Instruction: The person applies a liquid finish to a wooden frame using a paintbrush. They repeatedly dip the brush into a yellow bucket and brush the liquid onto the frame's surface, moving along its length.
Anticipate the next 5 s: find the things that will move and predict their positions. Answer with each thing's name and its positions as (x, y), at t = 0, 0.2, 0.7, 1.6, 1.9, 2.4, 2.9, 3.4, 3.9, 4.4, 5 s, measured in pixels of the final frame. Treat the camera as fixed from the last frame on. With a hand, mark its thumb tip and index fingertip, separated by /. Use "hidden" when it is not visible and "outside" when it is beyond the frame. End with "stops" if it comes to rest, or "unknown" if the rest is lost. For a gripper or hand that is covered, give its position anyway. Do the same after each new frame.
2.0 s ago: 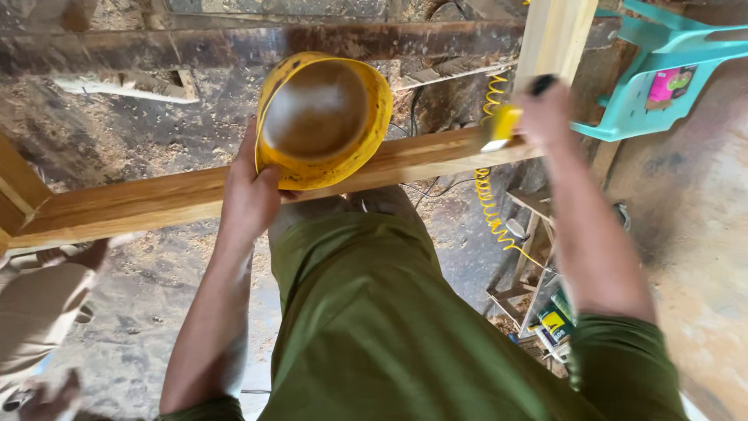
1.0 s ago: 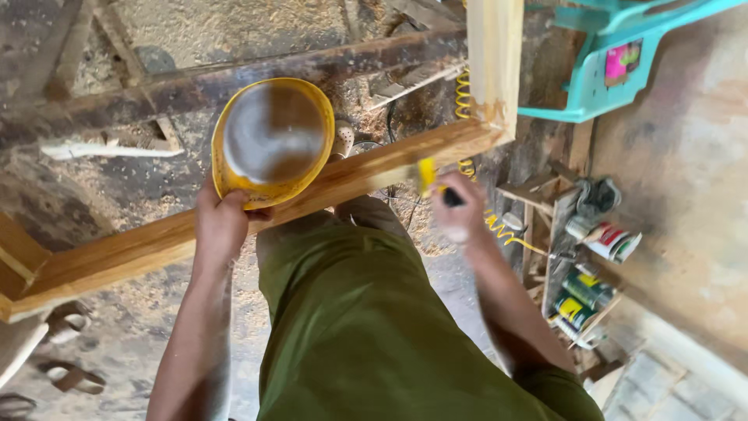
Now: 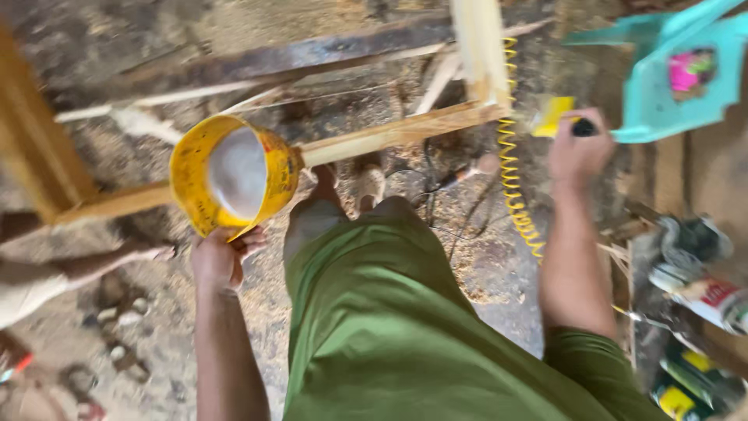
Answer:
yellow plastic bucket: (234, 175) (220, 191) (172, 168) (140, 156) (115, 148) (110, 143) (83, 136) (19, 145) (112, 141) (222, 116) (308, 88)
yellow-handled paintbrush: (559, 116) (492, 110) (442, 138) (307, 161) (218, 195) (250, 165) (297, 167) (165, 190) (249, 172) (482, 106) (515, 65)
left hand: (232, 227)/(243, 214) (214, 240)/(225, 226) (160, 219)/(174, 210) (103, 201)/(126, 186) (75, 196)/(97, 177) (70, 191)/(93, 180) (47, 189)/(65, 182) outside/(21, 192) (78, 189)/(104, 181) (189, 158)/(204, 150) (277, 129)/(289, 122)
right hand: (561, 115)/(562, 117) (486, 118)/(487, 117) (453, 138)/(450, 136) (312, 178)/(308, 180) (238, 200)/(241, 202) (251, 194)/(253, 194) (299, 182)/(298, 180) (185, 213)/(184, 201) (257, 194)/(253, 181) (476, 120)/(478, 114) (520, 63)/(521, 66)

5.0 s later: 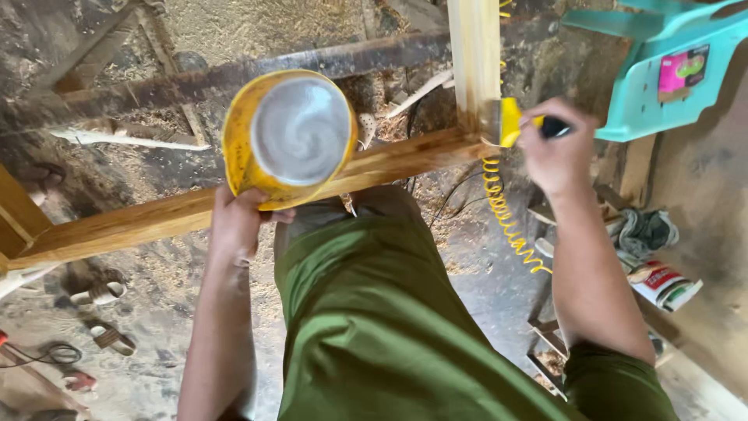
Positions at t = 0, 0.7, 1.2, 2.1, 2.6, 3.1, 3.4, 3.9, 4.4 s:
yellow plastic bucket: (290, 138) (314, 134) (290, 133) (286, 142) (284, 147) (281, 153) (279, 156) (283, 147) (313, 162)
yellow-handled paintbrush: (514, 122) (509, 150) (451, 111) (445, 116) (442, 29) (419, 91) (414, 110) (443, 96) (506, 150)
left hand: (258, 190)/(270, 176) (266, 174)/(266, 126) (240, 179)/(236, 132) (242, 188)/(235, 138) (241, 196)/(228, 147) (241, 204)/(229, 155) (241, 203)/(228, 155) (241, 192)/(240, 145) (271, 205)/(278, 179)
right hand: (520, 120)/(521, 124) (528, 153)/(530, 149) (444, 104)/(448, 91) (441, 111)/(444, 102) (432, 49)/(436, 36) (415, 86)/(429, 83) (411, 90)/(413, 91) (431, 78)/(440, 70) (516, 151)/(518, 149)

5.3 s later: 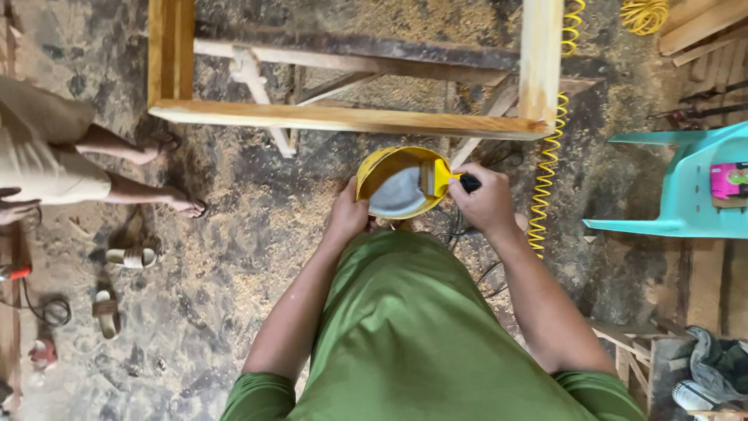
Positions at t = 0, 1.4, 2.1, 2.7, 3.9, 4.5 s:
yellow plastic bucket: (401, 184) (300, 176) (205, 200) (166, 206) (149, 199) (154, 204)
yellow-handled paintbrush: (444, 178) (364, 168) (349, 164) (164, 147) (203, 146) (295, 170)
left hand: (360, 201)/(366, 179) (265, 197)/(274, 175) (175, 220)/(186, 203) (137, 231)/(146, 212) (122, 225)/(135, 211) (129, 226)/(142, 216)
right hand: (452, 179)/(455, 170) (360, 185)/(361, 188) (341, 173)/(347, 172) (172, 163)/(178, 160) (193, 154)/(196, 164) (278, 174)/(282, 177)

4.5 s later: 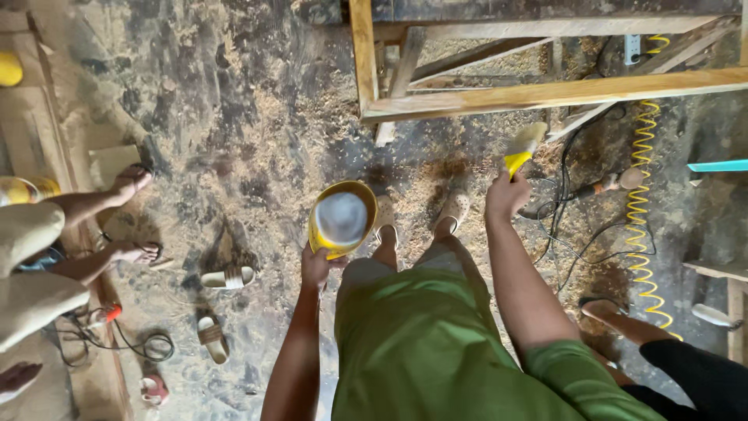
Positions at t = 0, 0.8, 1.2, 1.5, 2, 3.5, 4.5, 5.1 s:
yellow plastic bucket: (342, 219) (336, 219) (354, 209) (365, 209) (374, 211) (456, 188) (512, 178) (543, 180)
yellow-handled paintbrush: (518, 157) (555, 151) (413, 147) (466, 124) (438, 145) (583, 135) (688, 130) (656, 174)
left hand: (326, 247)/(330, 234) (320, 249)/(326, 241) (336, 236)/(341, 227) (345, 237)/(350, 227) (353, 239)/(356, 223) (437, 214)/(438, 209) (494, 198)/(491, 192) (516, 197)/(516, 167)
right hand: (496, 164)/(494, 166) (524, 159)/(525, 161) (415, 168)/(415, 165) (474, 146)/(469, 147) (453, 167)/(454, 156) (584, 149)/(585, 142) (684, 142)/(687, 136) (669, 207)/(669, 177)

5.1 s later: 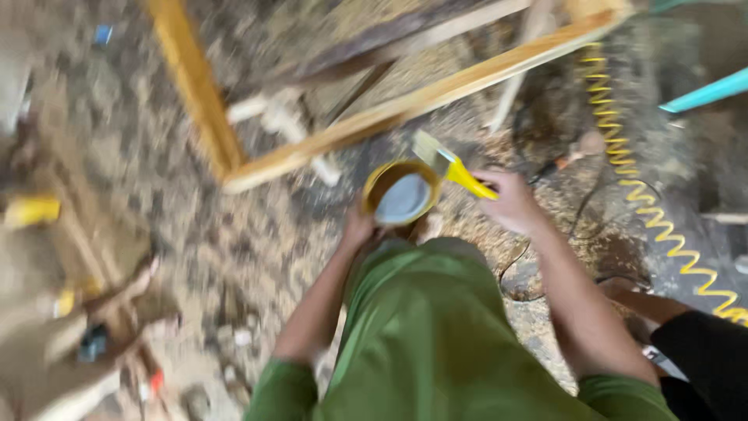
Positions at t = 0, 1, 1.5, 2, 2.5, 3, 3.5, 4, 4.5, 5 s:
yellow plastic bucket: (401, 193) (405, 205) (426, 173) (448, 148) (452, 166) (460, 166) (460, 165) (453, 174) (442, 177) (429, 191)
yellow-handled paintbrush: (455, 171) (438, 221) (487, 156) (549, 105) (608, 71) (672, 48) (595, 67) (506, 107) (569, 81) (598, 83)
left hand: (380, 215)/(371, 188) (372, 214)/(373, 196) (393, 187)/(398, 173) (429, 177)/(432, 171) (435, 196)/(439, 192) (442, 195)/(442, 190) (443, 196)/(439, 193) (436, 204)/(433, 198) (427, 208)/(423, 203) (416, 223)/(415, 217)
right hand: (477, 198)/(469, 170) (459, 242)/(458, 229) (503, 182)/(504, 165) (562, 127)/(564, 111) (597, 101)/(610, 84) (655, 77)/(672, 56) (602, 101)/(611, 79) (524, 127)/(521, 108) (561, 107)/(568, 95) (574, 109)/(581, 96)

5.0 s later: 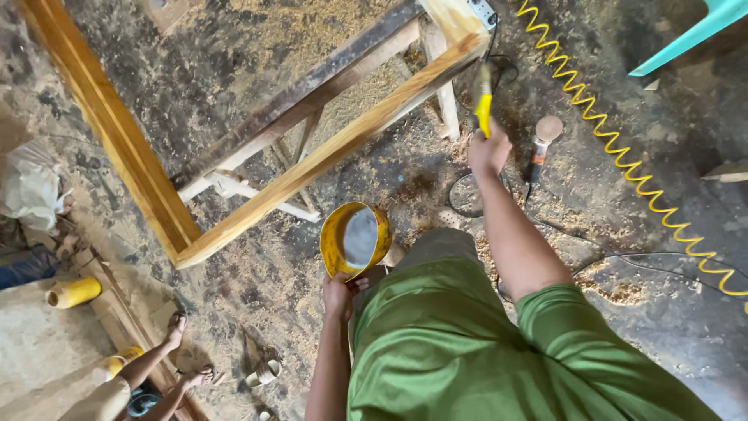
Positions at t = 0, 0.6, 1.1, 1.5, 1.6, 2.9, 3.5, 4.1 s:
yellow plastic bucket: (355, 240) (339, 262) (335, 261) (340, 257) (344, 254) (391, 228) (390, 214) (360, 79)
yellow-handled paintbrush: (484, 106) (489, 115) (362, 171) (426, 133) (378, 159) (427, 137) (457, 112) (584, 106)
left hand: (346, 274)/(348, 266) (326, 294)/(332, 286) (321, 294)/(326, 283) (330, 289)/(331, 279) (332, 288)/(335, 278) (385, 265)/(386, 256) (384, 253)/(390, 245) (352, 130)/(361, 120)
right hand: (470, 135)/(474, 121) (470, 131)/(476, 120) (384, 192)/(378, 177) (439, 150)/(433, 152) (392, 182)/(389, 181) (443, 151)/(444, 154) (474, 131)/(469, 124) (586, 128)/(587, 115)

